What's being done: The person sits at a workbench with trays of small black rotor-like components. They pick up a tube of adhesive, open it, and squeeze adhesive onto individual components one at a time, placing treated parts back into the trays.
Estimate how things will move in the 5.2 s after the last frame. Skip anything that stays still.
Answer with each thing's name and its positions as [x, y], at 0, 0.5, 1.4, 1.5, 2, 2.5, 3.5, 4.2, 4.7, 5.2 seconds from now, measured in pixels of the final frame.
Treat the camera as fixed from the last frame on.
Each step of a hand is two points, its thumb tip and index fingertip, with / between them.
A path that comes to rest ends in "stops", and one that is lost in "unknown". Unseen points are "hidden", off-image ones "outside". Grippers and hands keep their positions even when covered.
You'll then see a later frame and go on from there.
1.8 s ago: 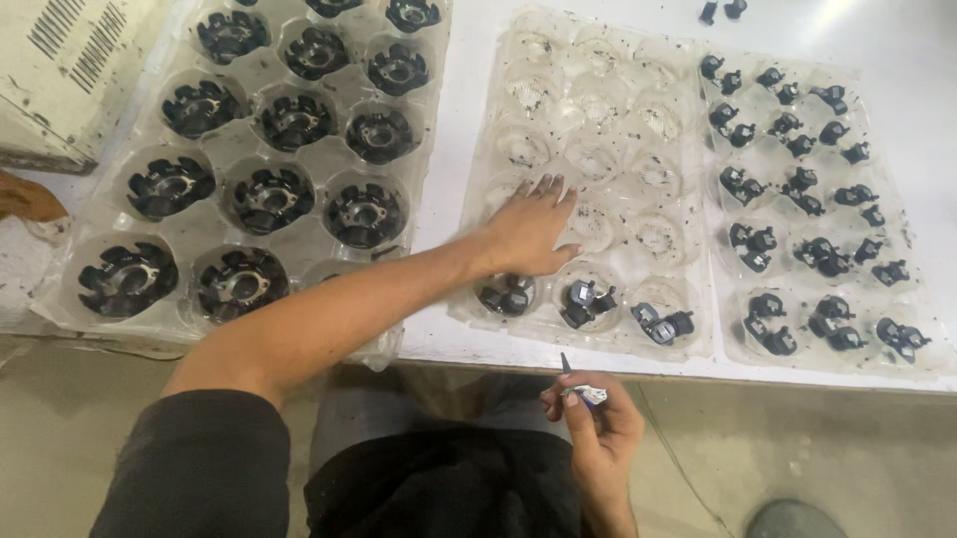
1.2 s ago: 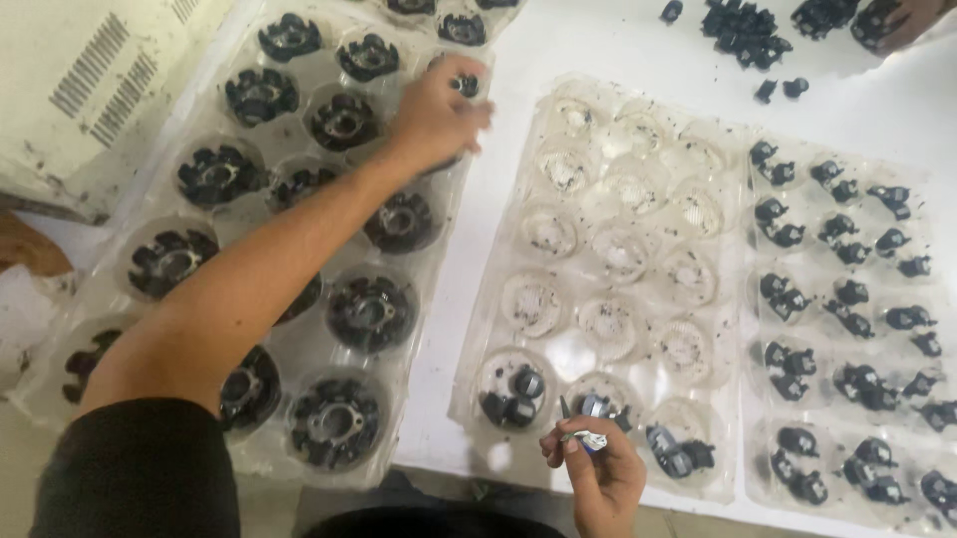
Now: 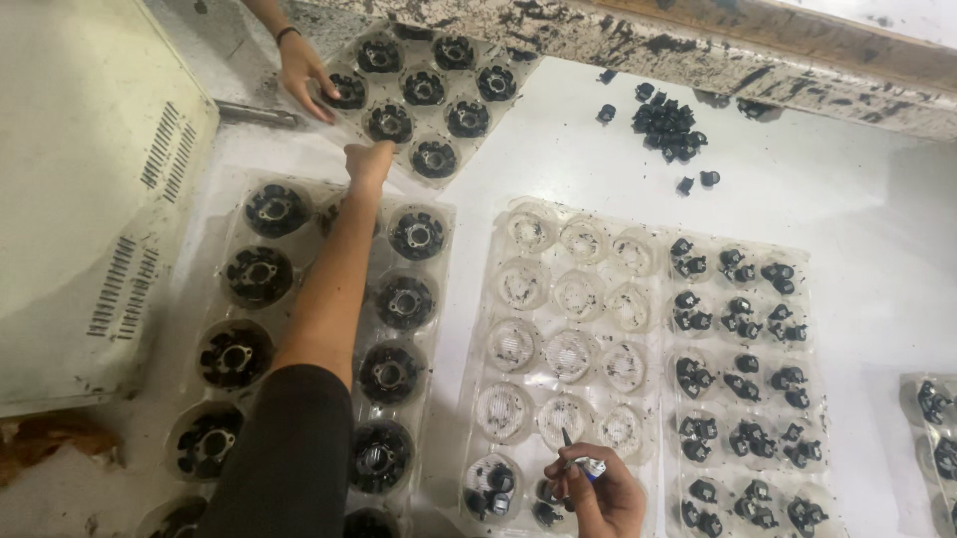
squeezed adhesive tube with nozzle: [588, 465] [612, 454] [582, 437] [569, 436] [481, 449] [393, 513] outside outside outside outside
clear plastic tray of black rotors: [441, 72] [445, 82] [328, 335] [319, 348] [323, 356] stops
black rotor with metal center: [344, 90] [291, 186] [135, 472] [146, 507] [182, 526] [192, 526] stops
black rotor with metal center: [380, 54] [335, 143] [211, 387] [205, 411] [211, 431] [223, 431] stops
left hand: [395, 128]/[376, 138] [411, 84]/[394, 75] [233, 528]/[219, 496] outside/[241, 524] outside outside/[260, 536] outside outside outside outside
right hand: [574, 469]/[569, 454] [599, 457]/[595, 441] [564, 443]/[557, 425] [550, 442]/[542, 425] [467, 458]/[459, 441] [381, 517]/[368, 503] outside outside outside outside

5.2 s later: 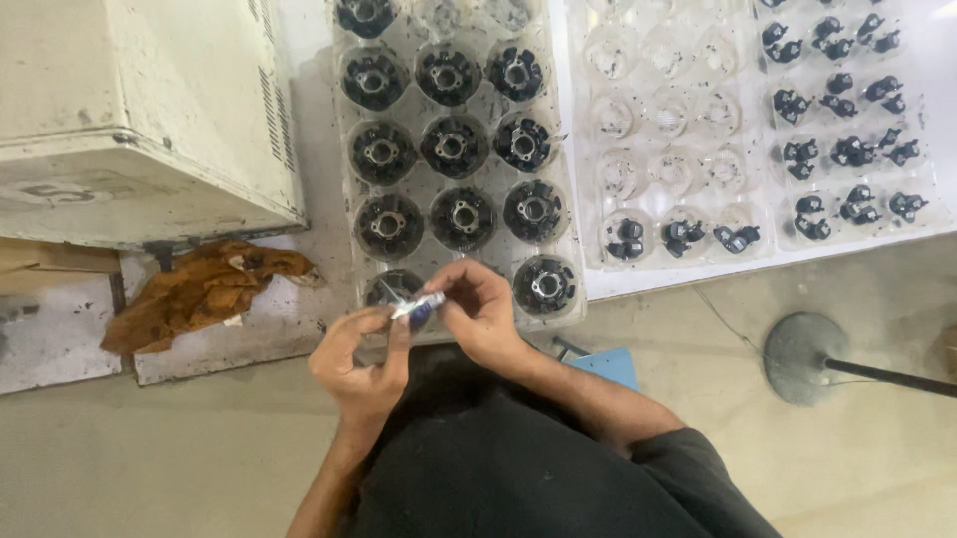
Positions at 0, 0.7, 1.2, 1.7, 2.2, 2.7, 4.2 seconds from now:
squeezed adhesive tube with nozzle: [417, 306] [463, 318] [538, 304] [506, 299] [487, 376] [488, 386] [488, 387]
black rotor with metal center: [392, 291] [392, 291] [392, 291] [407, 304] [345, 284] [338, 323] [339, 311]
left hand: [402, 316]/[388, 310] [443, 329]/[436, 317] [389, 315]/[384, 300] [415, 334]/[402, 308] [284, 291]/[355, 220] [314, 349]/[384, 292] [279, 294]/[348, 260]
right hand: [438, 301]/[432, 287] [462, 318]/[468, 313] [517, 302]/[523, 286] [486, 304]/[484, 288] [469, 380]/[451, 372] [463, 393]/[449, 386] [462, 386]/[442, 382]

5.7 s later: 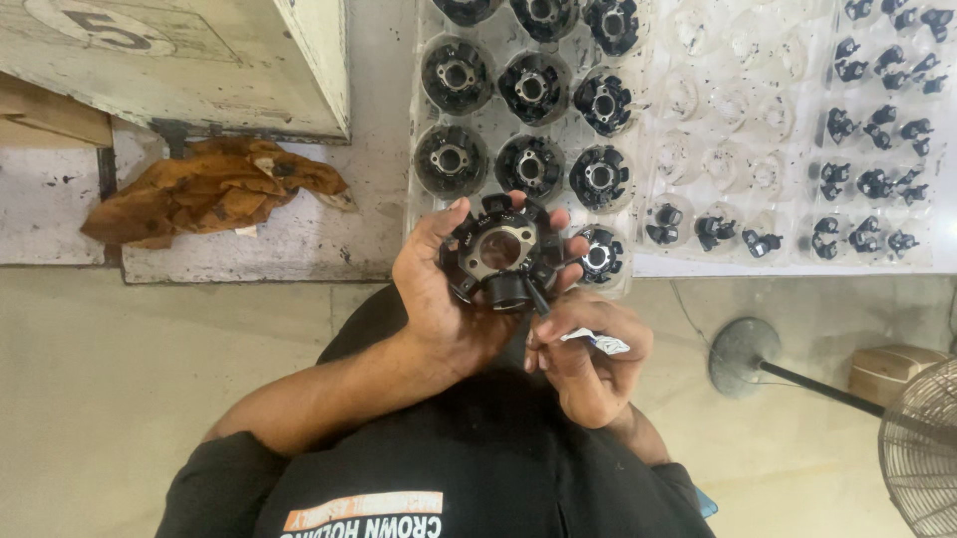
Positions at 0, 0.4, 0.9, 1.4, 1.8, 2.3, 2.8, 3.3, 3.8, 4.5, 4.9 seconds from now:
squeezed adhesive tube with nozzle: [595, 341] [596, 315] [596, 304] [596, 298] [616, 301] [591, 338] [573, 358] [577, 363] [575, 343] [590, 391] [604, 383]
black rotor with metal center: [501, 251] [449, 212] [458, 243] [437, 241] stops
black rotor with metal center: [450, 160] [450, 160] [450, 160] [450, 160] [457, 170] [439, 206] [475, 264] [481, 262] [475, 256] [495, 312] [511, 309]
left hand: [457, 196]/[519, 195] [396, 175]/[449, 171] [454, 217]/[458, 206] [450, 207]/[448, 181] [462, 196]/[442, 172] [371, 171]/[451, 134] [423, 217]/[502, 203] [436, 217]/[514, 209] [433, 211]/[505, 200] [489, 357]/[538, 252] [510, 357]/[568, 271]
right hand: [562, 326]/[545, 330] [571, 315]/[565, 304] [574, 307]/[566, 295] [571, 296]/[566, 285] [596, 299]/[589, 281] [567, 323]/[558, 312] [543, 334]/[524, 342] [537, 343]/[522, 347] [540, 331]/[522, 338] [556, 377]/[537, 379] [567, 373]/[549, 387]

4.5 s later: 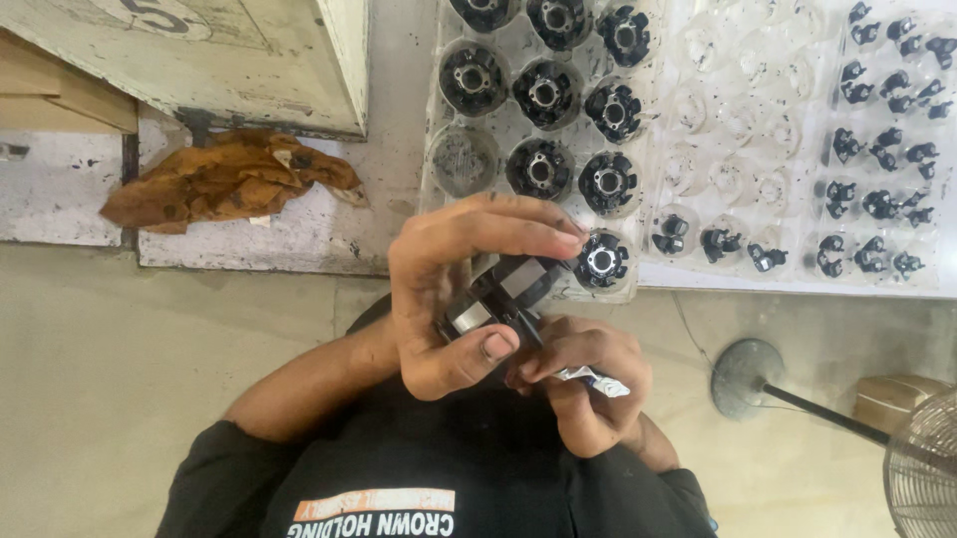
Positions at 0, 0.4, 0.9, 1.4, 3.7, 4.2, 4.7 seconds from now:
squeezed adhesive tube with nozzle: [594, 380] [607, 373] [604, 386] [603, 395] [576, 366] [556, 361] [481, 332]
black rotor with metal center: [505, 294] [518, 294] [514, 289] [511, 286] [459, 155] stops
left hand: [499, 332]/[549, 236] [519, 335]/[577, 256] [521, 319]/[563, 256] [515, 321]/[555, 256] unknown
right hand: [561, 366]/[542, 368] [571, 362]/[553, 376] [568, 370]/[551, 379] [570, 384]/[548, 387] [551, 354]/[531, 353] [534, 357]/[512, 354] [463, 337]/[442, 344]

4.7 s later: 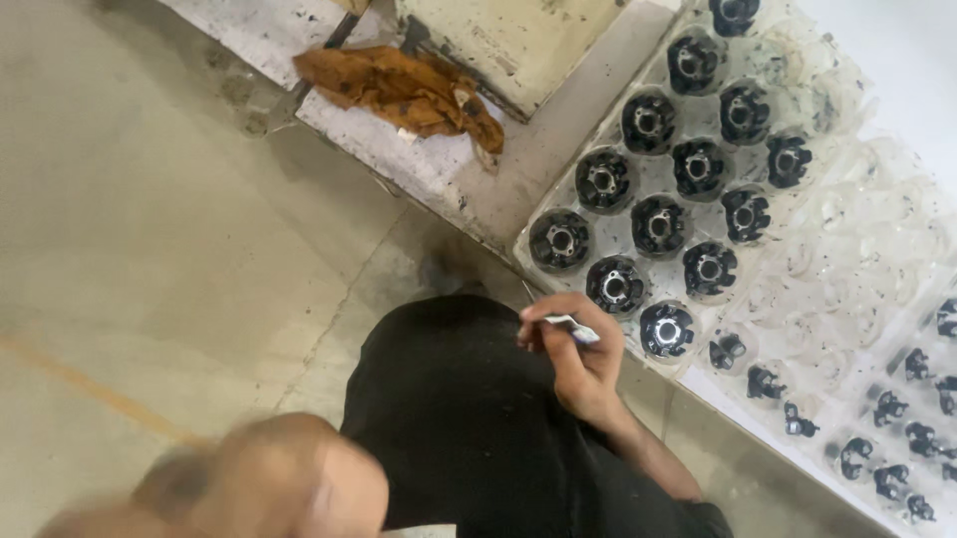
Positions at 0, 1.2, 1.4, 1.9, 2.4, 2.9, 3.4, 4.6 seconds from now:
squeezed adhesive tube with nozzle: [571, 326] [321, 212] [347, 158] hidden hidden hidden hidden hidden
stained orange rag: [401, 93] [401, 93] [401, 93] [401, 93] [401, 93] [404, 93] outside outside
left hand: [316, 489]/outside [144, 379]/[129, 377] [158, 404]/[146, 404] [164, 294]/[157, 286] [224, 226]/[218, 218] [267, 186]/[260, 175] [284, 77]/[292, 48] outside
right hand: [551, 322]/[533, 316] [323, 181]/[318, 183] [359, 143]/[349, 139] [271, 169]/[274, 153] [405, 136]/[415, 109] [425, 139]/[427, 136] [423, 36]/[427, 27] outside

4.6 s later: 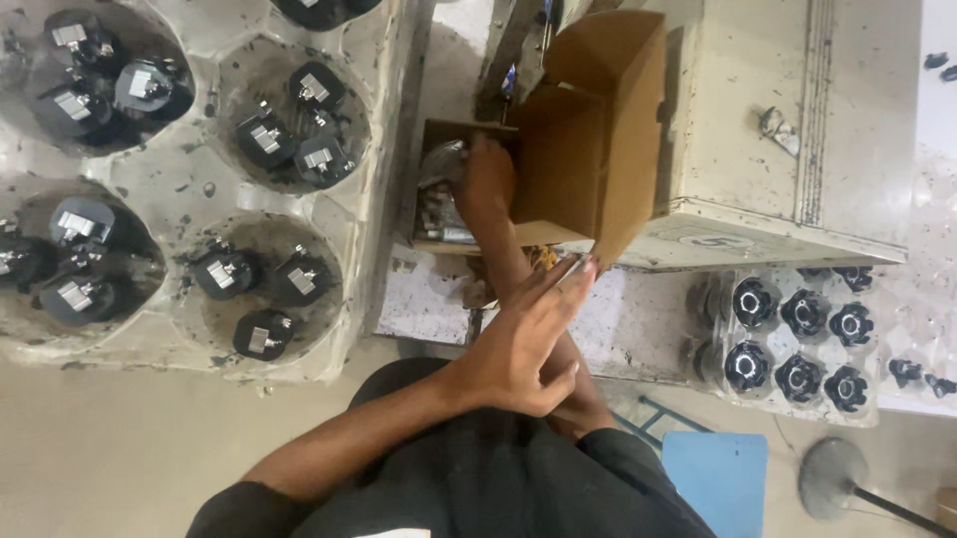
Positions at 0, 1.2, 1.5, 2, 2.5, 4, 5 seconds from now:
labeled cardboard box with hinged lid: [531, 164] [501, 154] [498, 184] stops
full blue and white adhesive tube: hidden hidden [478, 151] [471, 292] [485, 324] [580, 320] [580, 320]
small clear plastic bag: [443, 161] [441, 188] [441, 188] [441, 188] hidden [459, 221] [451, 350]
left hand: [572, 367]/[585, 265] [547, 340]/[566, 260] [460, 286]/[436, 232] [462, 316]/[462, 278] [456, 349]/[475, 323] [459, 262]/[445, 228] [420, 305]/[446, 304]
right hand: [454, 159]/[462, 135] [428, 148]/[431, 153] [476, 147]/[482, 141] [479, 261]/[493, 263] [477, 331]/[496, 293] [466, 223]/[469, 207] [443, 345]/[452, 327]

